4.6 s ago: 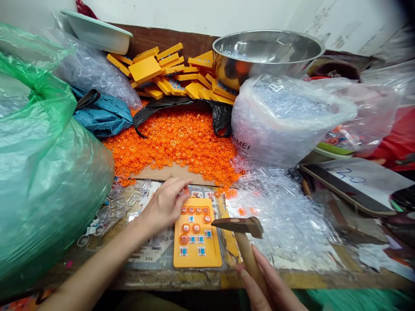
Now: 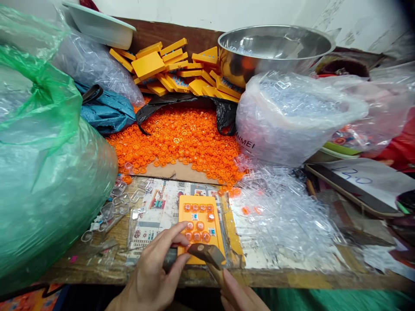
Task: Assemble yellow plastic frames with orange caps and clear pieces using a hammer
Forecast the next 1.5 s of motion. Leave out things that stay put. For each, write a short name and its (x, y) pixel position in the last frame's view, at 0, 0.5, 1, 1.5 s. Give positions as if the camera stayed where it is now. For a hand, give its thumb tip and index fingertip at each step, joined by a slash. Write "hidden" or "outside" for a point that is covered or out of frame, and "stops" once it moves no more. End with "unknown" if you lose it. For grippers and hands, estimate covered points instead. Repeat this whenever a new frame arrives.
left hand: (181, 250)/(186, 224) (180, 249)/(187, 222) (210, 243)/(226, 216) (216, 248)/(220, 220)

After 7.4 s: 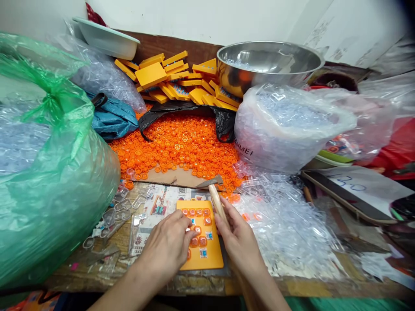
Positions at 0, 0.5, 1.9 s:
wooden-handled hammer: (222, 216) (215, 207) (215, 207)
left hand: (190, 228)/(192, 235) (189, 251)/(178, 218) (190, 251)/(179, 219)
right hand: (217, 213)/(217, 196) (204, 224)/(192, 215) (193, 229)/(186, 235)

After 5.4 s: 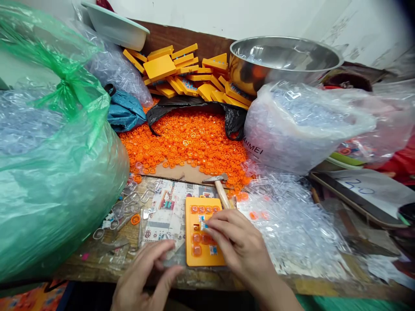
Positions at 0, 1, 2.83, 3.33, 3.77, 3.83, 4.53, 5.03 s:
wooden-handled hammer: (226, 202) (226, 202) hidden hidden hidden (254, 250) (234, 212) (244, 222)
short clear plastic piece: hidden (192, 237) (200, 228) stops
right hand: (212, 228)/(206, 229) (204, 221)/(192, 220) unknown

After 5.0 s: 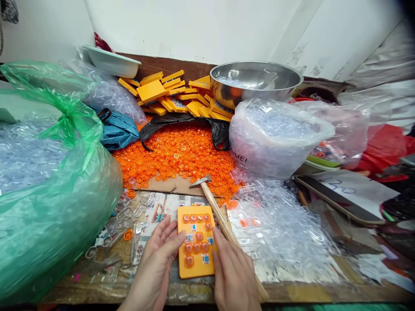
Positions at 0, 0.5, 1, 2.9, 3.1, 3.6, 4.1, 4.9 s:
yellow plastic frame: (197, 240) (186, 247) (194, 251) (202, 254) (199, 254) (201, 243) (198, 237) (194, 238)
orange cap: (189, 261) (174, 273) (181, 280) (189, 284) (182, 281) (187, 268) hidden hidden
short clear plastic piece: (189, 238) (174, 244) (183, 249) (189, 252) (183, 250) (188, 238) (187, 239) (181, 238)
long clear plastic piece: hidden (247, 190) (231, 200) (199, 239) (193, 236) (193, 226) (192, 226) (186, 226)
long clear plastic piece: hidden hidden hidden hidden (259, 180) (240, 183) (207, 264) (206, 262)
left hand: (180, 230)/(171, 216) (174, 228)/(175, 213) (183, 231)/(180, 215) (195, 228)/(188, 214) (190, 228)/(185, 219) (191, 243)/(190, 219) (213, 267)/(195, 221) (205, 250)/(181, 221)
right hand: (218, 257)/(215, 230) (252, 194)/(247, 188) (234, 204)/(232, 193) (219, 211)/(217, 195) (251, 180)/(252, 176) (244, 190)/(241, 185) (218, 265)/(205, 269) (229, 194)/(229, 177)

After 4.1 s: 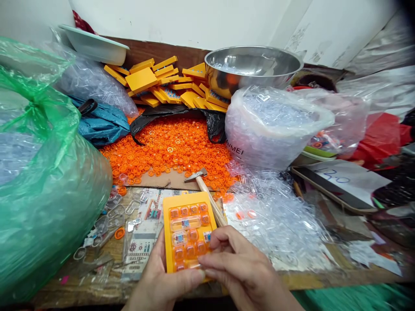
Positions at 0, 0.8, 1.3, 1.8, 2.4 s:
yellow plastic frame: (191, 234) (187, 235) (193, 244) (191, 247) (190, 248)
long clear plastic piece: (185, 223) (180, 222) (186, 229) (185, 230) (182, 231)
long clear plastic piece: (201, 262) (200, 259) (203, 271) (199, 273) (199, 273)
left hand: (206, 267)/(190, 217) (198, 249)/(175, 217) (200, 263)/(185, 220) (177, 235)/(179, 221) (175, 234)/(182, 223)
right hand: (212, 262)/(198, 267) (224, 189)/(225, 170) (270, 112)/(274, 109) (276, 105)/(282, 99) (281, 101)/(286, 95)

